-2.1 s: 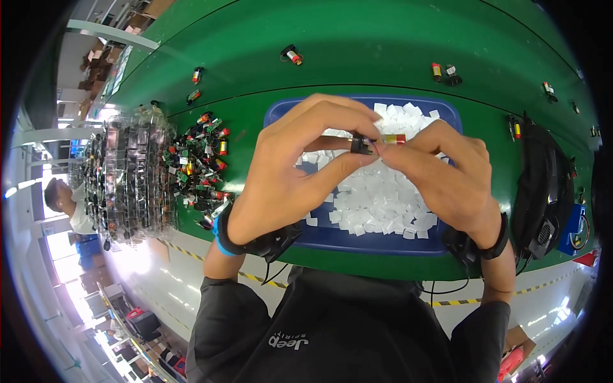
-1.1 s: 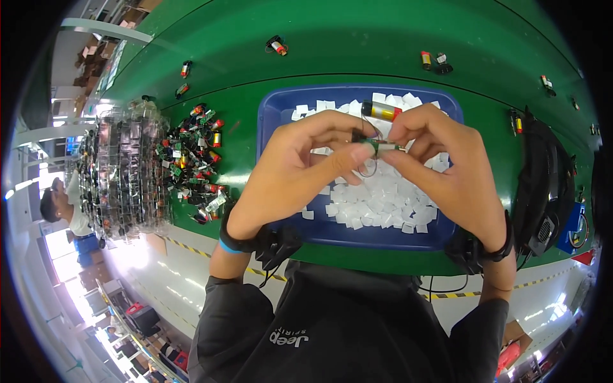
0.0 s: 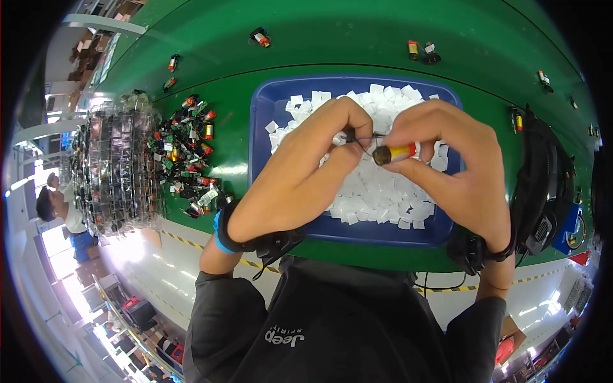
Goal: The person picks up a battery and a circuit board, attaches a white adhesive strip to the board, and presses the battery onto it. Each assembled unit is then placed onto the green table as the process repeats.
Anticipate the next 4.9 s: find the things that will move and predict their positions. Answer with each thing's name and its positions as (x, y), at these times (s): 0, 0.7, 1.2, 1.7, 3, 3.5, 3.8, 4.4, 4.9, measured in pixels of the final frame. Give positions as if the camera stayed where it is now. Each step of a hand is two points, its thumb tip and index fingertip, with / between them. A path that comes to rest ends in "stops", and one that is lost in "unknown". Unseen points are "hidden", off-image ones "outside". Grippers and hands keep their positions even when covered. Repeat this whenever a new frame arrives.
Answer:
battery and circuit board unit: (381, 147) (369, 147) (371, 141) (375, 141) (372, 139) (365, 139) (345, 105) (325, 55) (259, 43)
battery and circuit board unit: (422, 52) (422, 52) (422, 52) (422, 52) (422, 52) (422, 52) (422, 52) (422, 52) (375, 43)
left hand: (353, 145)/(360, 140) (369, 162)/(376, 125) (371, 167)/(376, 130) (371, 166)/(366, 117) (364, 133)/(377, 119) (376, 146)/(379, 122) (358, 125)/(350, 89) (337, 59)/(328, 56) (359, 44)/(344, 31)
right hand: (396, 170)/(398, 145) (403, 170)/(391, 154) (407, 155)/(397, 137) (396, 165)/(412, 128) (395, 154)/(401, 123) (394, 157)/(401, 123) (397, 166)/(393, 113) (400, 162)/(390, 113) (401, 191)/(408, 173)

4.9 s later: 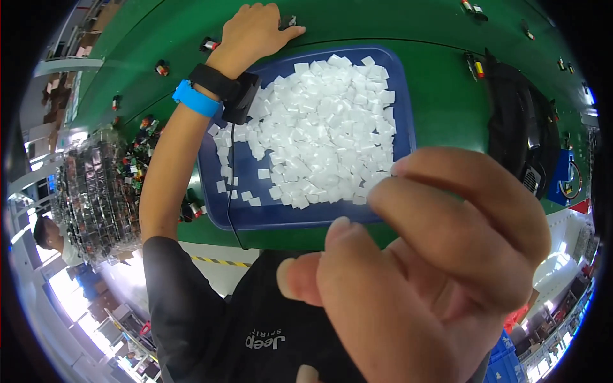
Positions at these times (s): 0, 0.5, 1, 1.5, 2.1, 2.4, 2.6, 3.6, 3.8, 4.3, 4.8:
battery and circuit board unit: (288, 22) (291, 35) (248, 91) (242, 93) (259, 109) (265, 121) (250, 137) (248, 118) (240, 127) hidden hidden
left hand: (288, 28)/(271, 20) (263, 50)/(262, 44) (266, 122)/(265, 110) (272, 115)/(279, 96) (280, 122)/(279, 110) (266, 119)/(284, 115) (247, 108)/(279, 98) (267, 134)/(257, 95) (275, 143)/(258, 103) (224, 41)/(239, 39) unknown
right hand: (309, 164)/(296, 143) (306, 166)/(310, 138) (326, 104)/(304, 86) (315, 105)/(308, 93) (311, 115)/(298, 97) (319, 123)/(306, 102) (307, 137)/(292, 125) (299, 145)/(298, 111) (281, 140)/(287, 122) (318, 191)/(319, 171) (356, 238)/(355, 229)

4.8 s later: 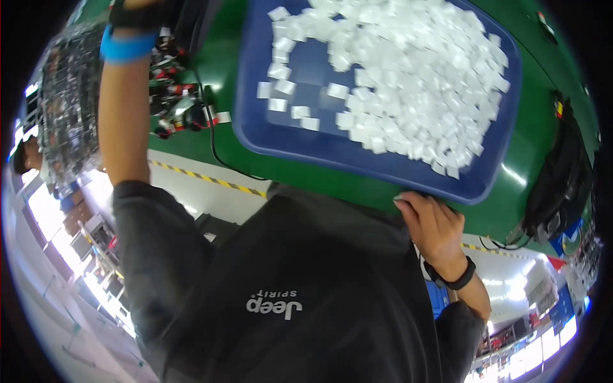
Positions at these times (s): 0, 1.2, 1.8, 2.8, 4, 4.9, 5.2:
battery and circuit board unit: hidden (404, 138) (428, 83) (418, 85) (422, 61) (424, 64) (425, 66)
right hand: (403, 204)/(411, 195) (434, 116)/(442, 78) (465, 66)/(469, 83) (444, 118)/(460, 103) (444, 125)/(464, 76) (415, 129)/(403, 92) (455, 114)/(460, 81)

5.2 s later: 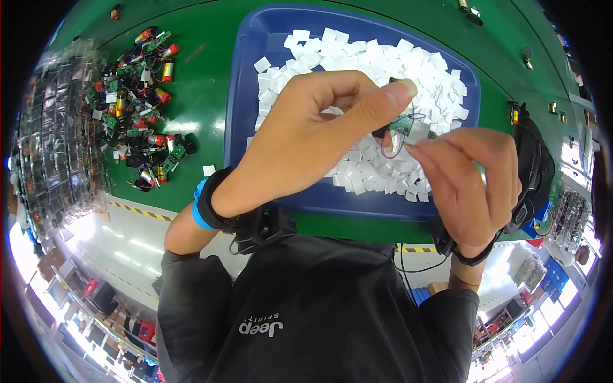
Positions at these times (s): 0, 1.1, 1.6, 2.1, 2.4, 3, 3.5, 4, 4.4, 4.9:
battery and circuit board unit: (402, 123) (404, 108) (413, 119) (418, 133) (419, 131) (424, 153) (418, 135) (420, 145) (422, 153) (418, 149)
left hand: (407, 95)/(390, 126) (410, 120)/(393, 128) (403, 146)/(397, 135) (405, 174)/(415, 126) (404, 166)/(416, 122) (404, 172)/(415, 121) (400, 157)/(415, 121) (398, 159)/(415, 129) (401, 164)/(415, 137) (399, 141)/(403, 121)
right hand: (425, 155)/(432, 134) (430, 133)/(446, 124) (436, 145)/(447, 145) (430, 134)/(451, 129) (427, 129)/(467, 108) (437, 153)/(460, 110) (432, 166)/(447, 150) (438, 150)/(435, 106) (429, 161)/(427, 124) (430, 168)/(441, 142)

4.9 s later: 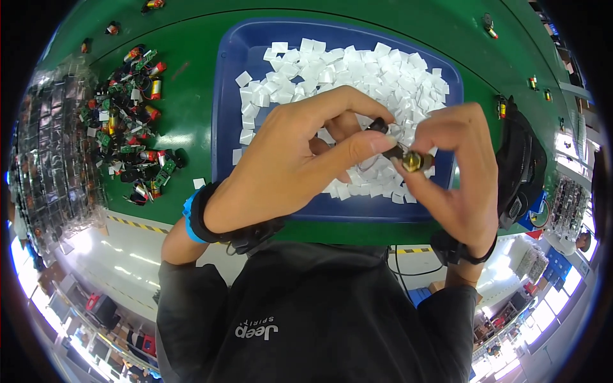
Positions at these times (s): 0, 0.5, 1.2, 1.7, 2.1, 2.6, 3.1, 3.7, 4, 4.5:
battery and circuit board unit: (397, 150) (392, 143) (386, 140) (385, 127) (394, 154) (401, 168) (395, 62) outside outside hidden
battery and circuit board unit: (425, 2) (425, 2) (425, 2) (425, 2) (425, 2) (425, 2) (425, 2) outside outside (389, 99)
left hand: (375, 145)/(380, 124) (376, 143)/(391, 124) (368, 173)/(386, 128) (366, 154)/(369, 101) (369, 164)/(391, 118) (358, 164)/(401, 134) (397, 75)/(394, 48) outside outside/(339, 54) (370, 138)/(371, 132)
right hand: (411, 169)/(418, 142) (397, 180)/(410, 166) (410, 153)/(419, 145) (406, 171)/(443, 147) (385, 178)/(412, 156) (397, 182)/(394, 168) (415, 126)/(414, 107) outside (382, 13)/outside (404, 155)/(394, 152)

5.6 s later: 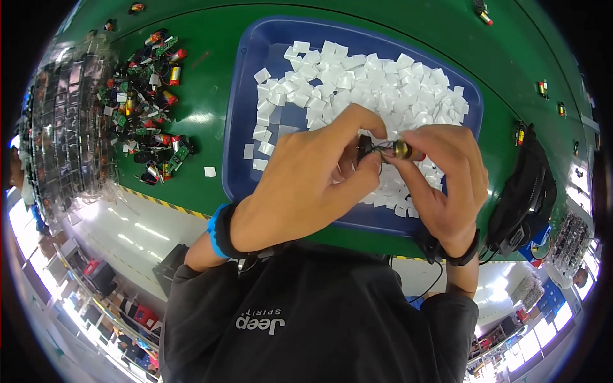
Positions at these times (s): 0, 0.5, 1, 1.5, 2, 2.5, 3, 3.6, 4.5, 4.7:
battery and circuit board unit: (385, 149) (388, 170) (378, 177) (377, 175) (401, 166) (411, 177) (322, 4) hidden hidden hidden
battery and circuit board unit: hidden hidden hidden hidden hidden hidden hidden (163, 51) (406, 174) (407, 180)
left hand: (368, 164)/(372, 139) (385, 146)/(397, 147) (378, 165)/(399, 158) (376, 195)/(396, 161) (374, 182)/(390, 136) (377, 187)/(399, 154) (347, 30)/(331, 17) (162, 45)/(158, 36) (369, 180)/(412, 164) (370, 183)/(414, 173)
right hand: (400, 153)/(413, 135) (402, 188)/(415, 177) (400, 196)/(397, 192) (403, 192)/(405, 177) (394, 195)/(408, 172) (403, 187)/(401, 179) (401, 196)/(399, 155) (399, 207)/(392, 178) (413, 205)/(417, 189) (414, 211)/(418, 195)

